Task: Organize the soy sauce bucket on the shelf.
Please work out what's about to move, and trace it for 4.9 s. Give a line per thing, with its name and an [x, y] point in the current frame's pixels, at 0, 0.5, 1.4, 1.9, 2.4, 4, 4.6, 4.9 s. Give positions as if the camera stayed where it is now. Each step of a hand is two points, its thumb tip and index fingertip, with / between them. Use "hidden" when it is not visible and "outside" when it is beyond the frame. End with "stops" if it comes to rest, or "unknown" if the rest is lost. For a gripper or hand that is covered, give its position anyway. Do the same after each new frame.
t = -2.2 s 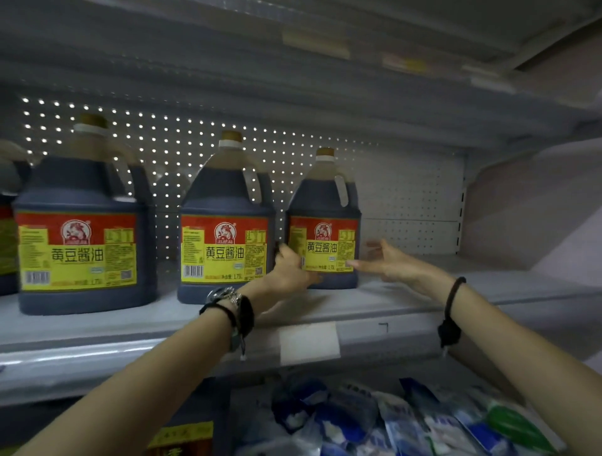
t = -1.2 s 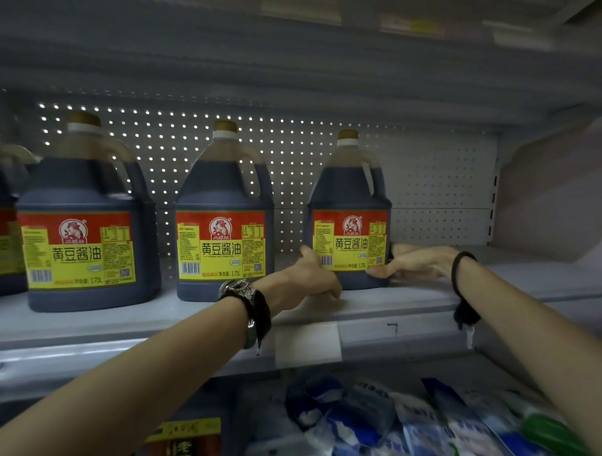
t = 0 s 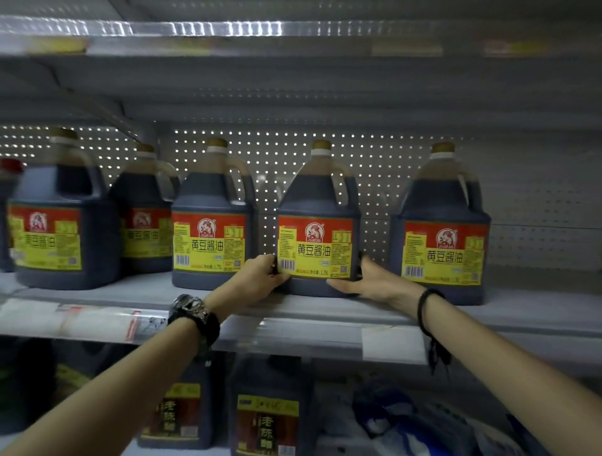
tapered soy sauce jug with gold cap: [318, 230] [326, 226] [348, 233] stops
tapered soy sauce jug with gold cap: [213, 226] [213, 226] [220, 225] [211, 226] [208, 226] [187, 224] stops
tapered soy sauce jug with gold cap: [62, 221] [62, 221] [62, 221] [62, 221] [62, 221] [72, 223] [86, 227] [86, 227]
left hand: [288, 273]/[285, 271] [287, 272]/[284, 272] [176, 281]/[177, 243] [173, 274]/[160, 232] [28, 256]/outside [21, 279]/[58, 246] [19, 214]/[62, 244] unknown
right hand: [324, 284]/[336, 258] [333, 284]/[342, 262] [204, 267]/[242, 249] [202, 253]/[240, 238] [202, 255]/[237, 213] [5, 260]/[93, 243] [99, 228]/[94, 238] [120, 222]/[157, 223]

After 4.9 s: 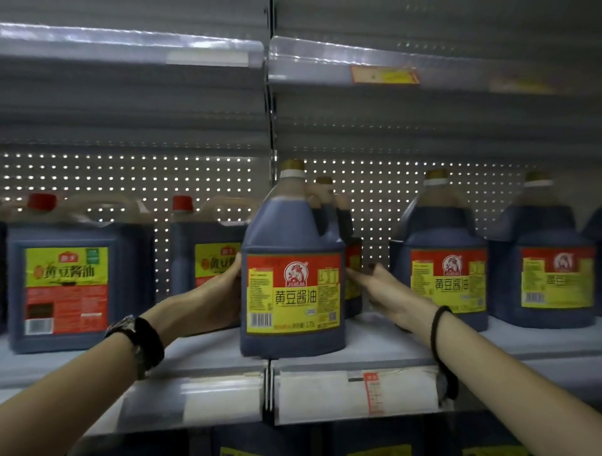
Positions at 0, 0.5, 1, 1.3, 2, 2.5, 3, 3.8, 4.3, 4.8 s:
square soy sauce jug with red cap: [80, 279] [80, 279] [80, 279] [80, 279] [107, 276] [111, 273] [99, 273] stops
right hand: [338, 263]/[346, 262] [339, 258]/[341, 240] [175, 331]/[166, 329] [89, 347]/[129, 310] [87, 336]/[153, 288] [90, 332]/[145, 300] [55, 325]/[148, 284] [190, 303]/[239, 283] [190, 269]/[249, 268] [195, 267]/[261, 276]

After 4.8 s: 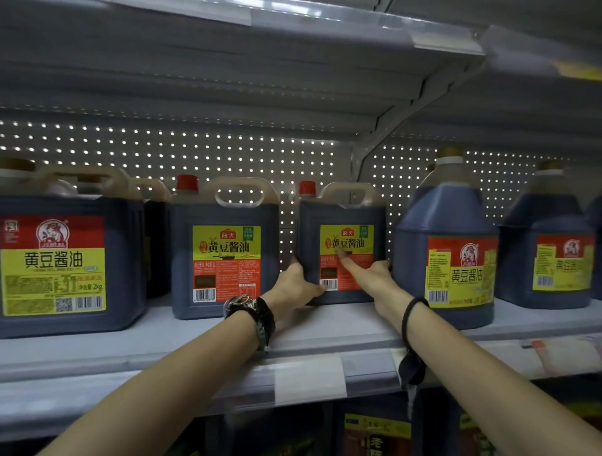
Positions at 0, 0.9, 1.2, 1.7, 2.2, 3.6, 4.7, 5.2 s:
tapered soy sauce jug with gold cap: [569, 255] [569, 255] [569, 255] [569, 255] [569, 255] [518, 239] [512, 237] [522, 228]
tapered soy sauce jug with gold cap: [448, 249] [448, 249] [448, 249] [451, 250] [447, 251] [405, 253] [405, 253] [419, 247]
left hand: [322, 286]/[302, 264] [349, 282]/[296, 257] [389, 285]/[338, 237] [452, 299]/[400, 256] [492, 296]/[404, 249] [511, 290]/[477, 266] [516, 283]/[488, 274] [482, 289]/[411, 233]
right hand: [336, 248]/[380, 257] [320, 269]/[359, 257] [419, 297]/[409, 310] [512, 260]/[527, 252] [490, 302]/[467, 271] [526, 288]/[514, 270] [508, 264]/[495, 256] [495, 312]/[459, 277]

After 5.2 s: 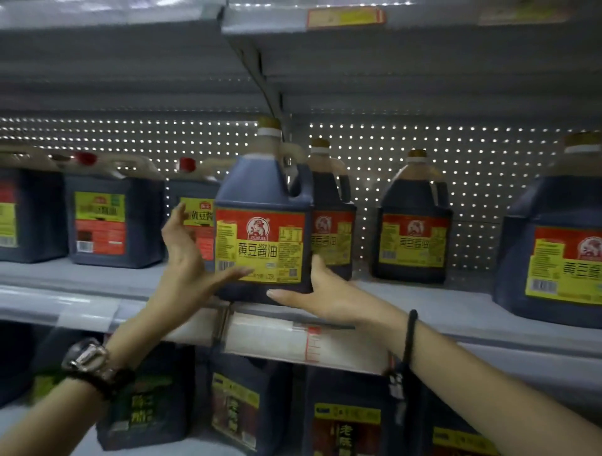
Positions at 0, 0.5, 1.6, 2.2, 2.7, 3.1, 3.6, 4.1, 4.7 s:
tapered soy sauce jug with gold cap: [263, 224] [269, 224] [436, 235] [444, 235] [424, 233] stops
tapered soy sauce jug with gold cap: [330, 219] [330, 219] [330, 219] [330, 219] [317, 221] [317, 223] stops
left hand: [255, 263]/[200, 204] [250, 297]/[247, 259] [401, 292]/[397, 268] [394, 280]/[380, 258] [299, 244]/[286, 231] [297, 244]/[294, 233] [296, 248]/[295, 244] [297, 259]/[283, 239] [287, 256]/[287, 253]
right hand: [268, 289]/[295, 257] [269, 282]/[288, 251] [445, 286]/[454, 265] [456, 279]/[470, 247] [314, 248]/[344, 234] [310, 227]/[326, 229] [330, 199]/[328, 227] [332, 198]/[329, 226] [326, 203]/[339, 225]

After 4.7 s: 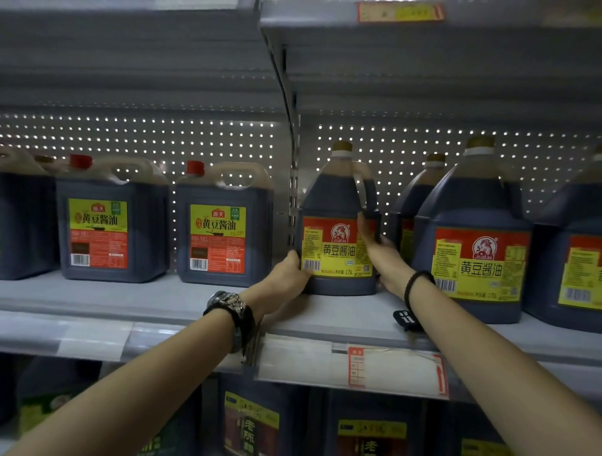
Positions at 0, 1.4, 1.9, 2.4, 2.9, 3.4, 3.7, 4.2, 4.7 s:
left hand: [307, 266]/[304, 262] [18, 344]/[12, 326] outside outside outside outside outside outside outside
right hand: [354, 211]/[358, 231] [188, 346]/[163, 359] outside outside outside outside outside outside outside

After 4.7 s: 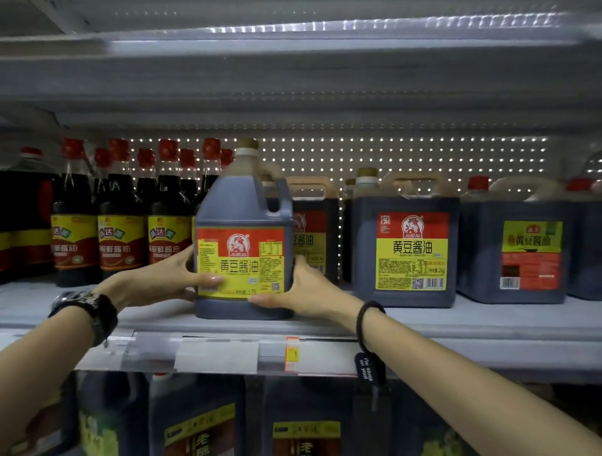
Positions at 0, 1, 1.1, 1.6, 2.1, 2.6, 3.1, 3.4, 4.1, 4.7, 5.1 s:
tapered soy sauce jug with gold cap: [244, 243] [181, 242] [181, 242] [181, 242] [181, 242] [181, 242] [187, 240] [239, 238] [291, 238] [300, 238] [298, 242]
square soy sauce jug with gold cap: [312, 233] [312, 233] [298, 238] [298, 240] [301, 237] [295, 240] [295, 240] [295, 240] [295, 240] [295, 240] hidden
left hand: [226, 289]/[228, 253] [292, 228]/[283, 219] [287, 226]/[268, 234] [251, 229]/[263, 248] [266, 234]/[277, 253] [161, 230]/[115, 209] [173, 298]/[169, 280] [220, 309]/[219, 277] [273, 303]/[266, 269] [296, 286]/[267, 244] [409, 270]/[366, 235]
right hand: [250, 299]/[275, 263] [296, 251]/[325, 233] [299, 254]/[339, 232] [303, 238]/[340, 245] [304, 244]/[326, 247] [215, 292]/[266, 251] [185, 298]/[242, 264] [248, 293]/[285, 262] [298, 287]/[328, 265] [323, 296]/[338, 270] [442, 299]/[466, 266]

